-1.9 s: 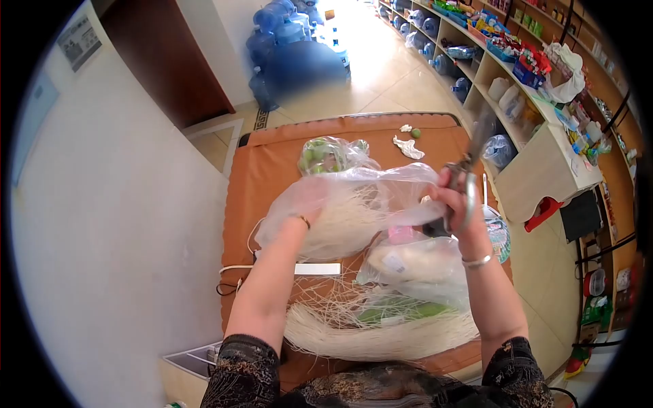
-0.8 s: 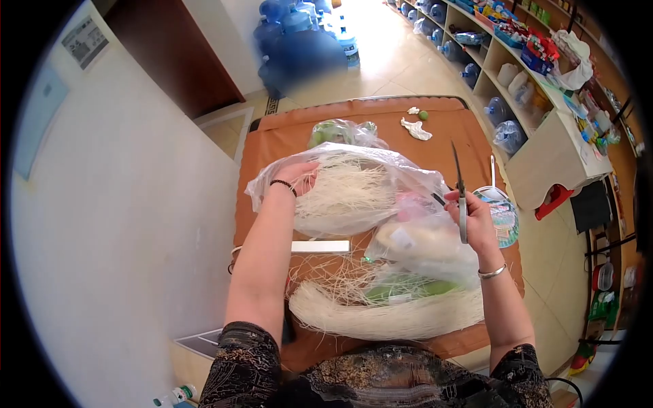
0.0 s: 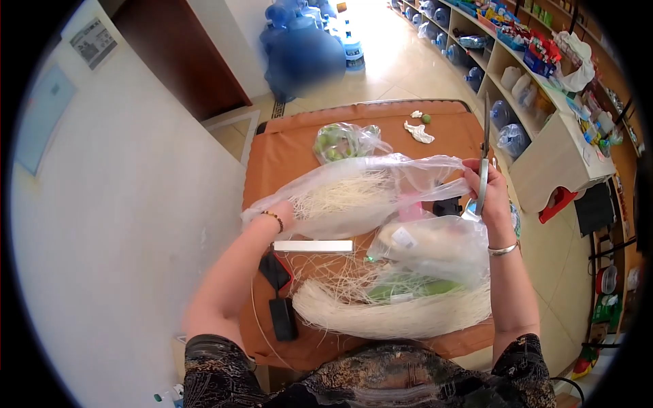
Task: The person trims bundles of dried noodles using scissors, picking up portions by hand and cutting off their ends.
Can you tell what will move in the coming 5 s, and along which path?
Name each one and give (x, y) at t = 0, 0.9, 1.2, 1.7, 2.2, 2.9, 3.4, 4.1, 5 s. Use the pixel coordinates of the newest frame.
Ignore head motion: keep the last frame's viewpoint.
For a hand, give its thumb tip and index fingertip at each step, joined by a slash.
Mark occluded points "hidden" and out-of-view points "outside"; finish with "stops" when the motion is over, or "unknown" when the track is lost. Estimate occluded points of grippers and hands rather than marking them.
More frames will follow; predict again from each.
metal scissors: (484, 166) (459, 197) (474, 195) (380, 214) (438, 200) (443, 307) (440, 305) (430, 317) (407, 313)
large clear plastic bag of cut noodles: (345, 197) (352, 191) (348, 188) (344, 190) (356, 193) (362, 202) stops
handful of loose dried noodle strands: (342, 275) (342, 275) (342, 275) (342, 275) (342, 275) (356, 274) (353, 275) (350, 264) (348, 269)
left hand: (301, 223)/(288, 216) (313, 188)/(306, 153) (322, 174)/(319, 158) (338, 172)/(337, 152) (341, 217)/(340, 201) (369, 292)/(366, 275) (365, 283)/(363, 278) (359, 262)/(361, 263) (340, 257)/(344, 255)
right hand: (467, 170)/(463, 164) (463, 215)/(462, 209) (461, 206)/(466, 203) (372, 230)/(374, 224) (427, 216)/(427, 226) (434, 321)/(436, 325) (431, 320)/(433, 321) (423, 334)/(421, 324) (402, 320)/(405, 336)

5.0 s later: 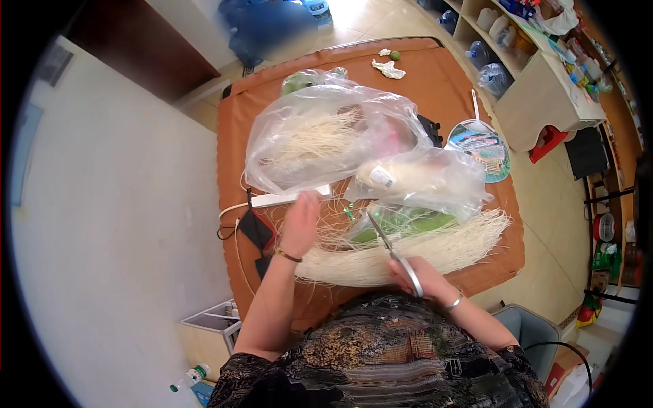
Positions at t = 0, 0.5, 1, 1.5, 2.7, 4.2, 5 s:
metal scissors: (395, 255) (400, 257) (398, 251) (427, 168) (436, 247) (421, 251) (416, 267)
handful of loose dried noodle strands: (326, 214) (320, 217) (320, 217) (320, 217) (333, 218) (316, 225) (319, 202)
left hand: (313, 200)/(318, 198) (301, 130)/(310, 131) (278, 119)/(264, 99) (283, 91)/(279, 60) (342, 209)/(347, 201) (310, 232)/(315, 224) (318, 213)/(319, 215)
right hand: (390, 263)/(396, 281) (396, 268)/(401, 284) (396, 264)/(401, 281) (415, 160)/(415, 181) (434, 263)/(433, 272) (417, 261)/(420, 274) (412, 288)/(414, 280)

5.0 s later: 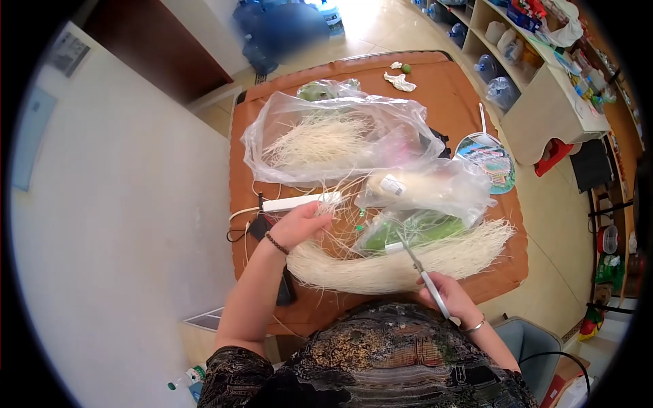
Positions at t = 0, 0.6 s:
metal scissors: (422, 272) (392, 243)
handful of loose dried noodle strands: (332, 207) (342, 232)
left hand: (331, 217)/(332, 219) (334, 247)/(333, 247)
right hand: (419, 292)/(421, 285) (400, 244)/(388, 266)

